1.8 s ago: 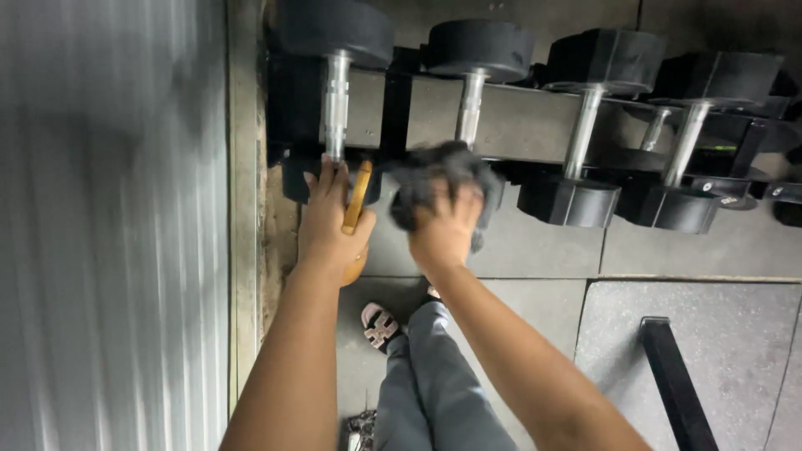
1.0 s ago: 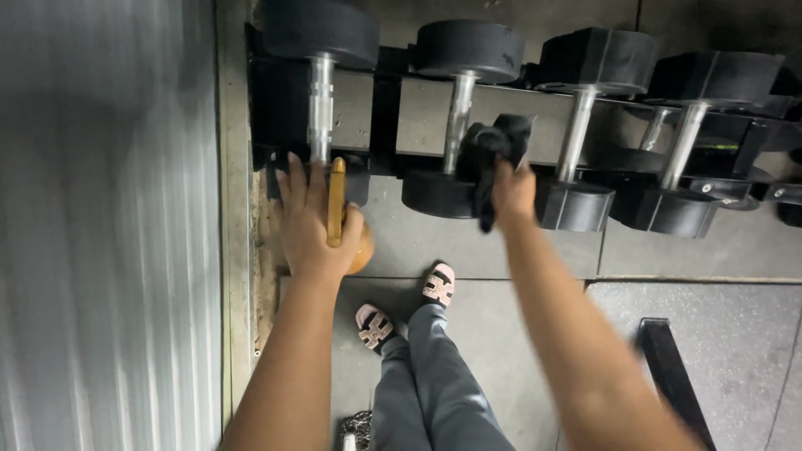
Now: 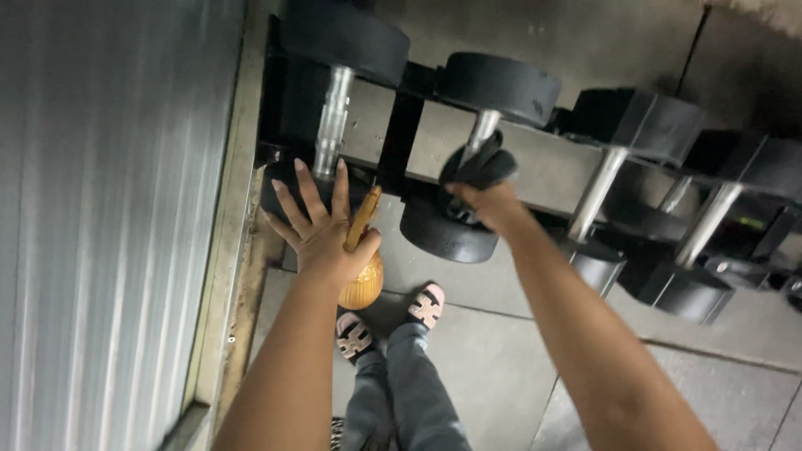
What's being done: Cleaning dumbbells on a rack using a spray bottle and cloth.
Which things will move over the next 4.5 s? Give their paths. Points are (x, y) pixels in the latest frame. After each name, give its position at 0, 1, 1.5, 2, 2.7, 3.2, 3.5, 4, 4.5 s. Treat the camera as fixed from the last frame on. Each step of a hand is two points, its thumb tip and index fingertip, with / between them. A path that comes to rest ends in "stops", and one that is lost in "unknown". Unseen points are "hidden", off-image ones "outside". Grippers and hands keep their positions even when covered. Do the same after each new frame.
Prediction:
dark gray cloth: (479, 169) (435, 185) (440, 151) (433, 196) (463, 166) (466, 176) (414, 187) (441, 213) (461, 226)
right hand: (448, 192)/(472, 174) (441, 206)/(433, 187) (456, 175)/(438, 165) (458, 228)/(443, 203) (449, 135)/(474, 136) (440, 192)/(460, 187) (399, 217)/(421, 190) (457, 260)/(453, 215) (423, 274)/(433, 240)

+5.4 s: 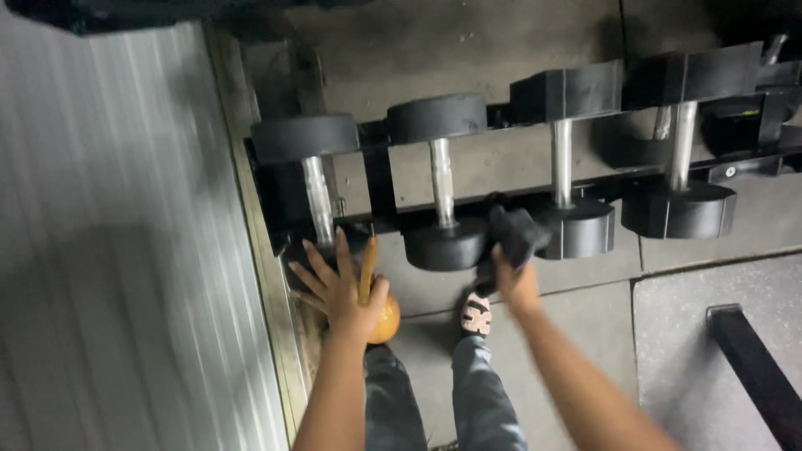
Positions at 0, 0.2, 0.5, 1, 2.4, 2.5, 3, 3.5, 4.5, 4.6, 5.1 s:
amber spray bottle: (380, 307) (387, 293) (403, 260) (421, 212) (384, 230) (385, 227) (380, 231) stops
dark gray cloth: (511, 241) (484, 252) (508, 229) (480, 233) (485, 117) (487, 109) (444, 134) (501, 137) (454, 155) (438, 149) (406, 148)
left hand: (384, 280)/(341, 231) (392, 273)/(358, 221) (413, 245)/(406, 214) (443, 181)/(425, 188) (391, 224)/(361, 196) (392, 221)/(362, 196) (385, 224)/(357, 203) (383, 220)/(356, 196) (380, 222)/(349, 193) stops
right hand: (496, 252)/(497, 249) (462, 281)/(471, 261) (500, 223)/(503, 222) (468, 260)/(485, 233) (482, 151)/(482, 117) (474, 140)/(487, 110) (443, 154)/(441, 133) (485, 158)/(499, 130) (473, 207)/(455, 190) (438, 210)/(421, 196) (399, 207)/(392, 190)

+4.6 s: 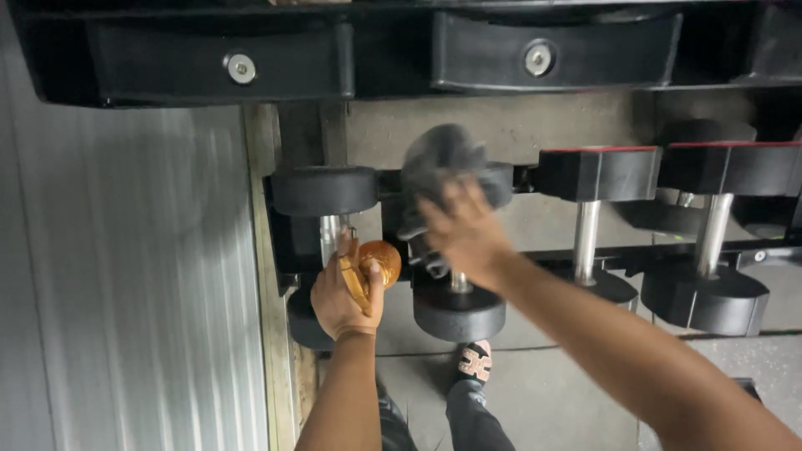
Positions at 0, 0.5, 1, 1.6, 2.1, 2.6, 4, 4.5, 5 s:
amber spray bottle: (372, 269) (371, 268) (369, 267) (374, 265) (369, 256) (368, 257) (380, 352) (363, 379) (320, 412)
dark gray cloth: (444, 185) (410, 176) (482, 195) (520, 154) (409, 160) (500, 148) (543, 204) (428, 316) (357, 305)
left hand: (375, 263)/(345, 230) (374, 266)/(342, 232) (373, 267)/(338, 232) (378, 262)/(348, 228) (375, 256)/(344, 225) (372, 258)/(341, 227) (377, 339)/(358, 302) (372, 361)/(361, 338) (317, 391)/(304, 365)
right hand: (440, 250)/(423, 234) (400, 240)/(393, 219) (480, 243)/(485, 210) (514, 158)/(513, 152) (399, 175)/(406, 160) (504, 154)/(508, 162) (542, 248)/(550, 216) (418, 343)/(430, 316) (369, 356)/(363, 341)

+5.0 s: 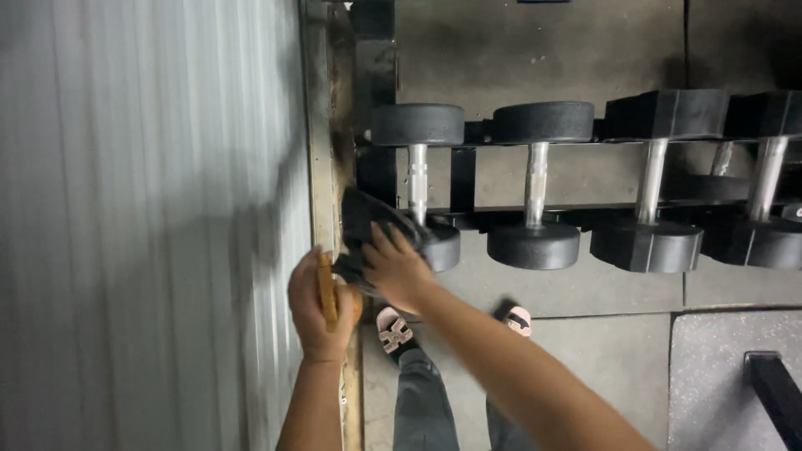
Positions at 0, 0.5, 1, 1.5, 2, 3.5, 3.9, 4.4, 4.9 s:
amber spray bottle: (338, 298) (397, 309) (375, 326) (343, 324) (367, 305) (411, 276) (403, 274) (412, 265) (424, 270)
dark gray cloth: (373, 238) (530, 234) (416, 246) (379, 229) (455, 233) (516, 162) (441, 165) (456, 184) (448, 178)
left hand: (337, 281)/(327, 256) (406, 305)/(399, 298) (384, 314)/(356, 275) (346, 312)/(293, 279) (370, 289)/(323, 255) (414, 260)/(369, 222) (403, 260)/(358, 221) (417, 251)/(370, 211) (431, 256)/(405, 212)
right hand: (381, 283)/(377, 272) (538, 245)/(551, 228) (435, 307)/(425, 281) (366, 275)/(368, 256) (443, 284)/(447, 252) (512, 192)/(515, 179) (408, 213)/(399, 194) (471, 221)/(462, 205) (424, 224)/(418, 209)

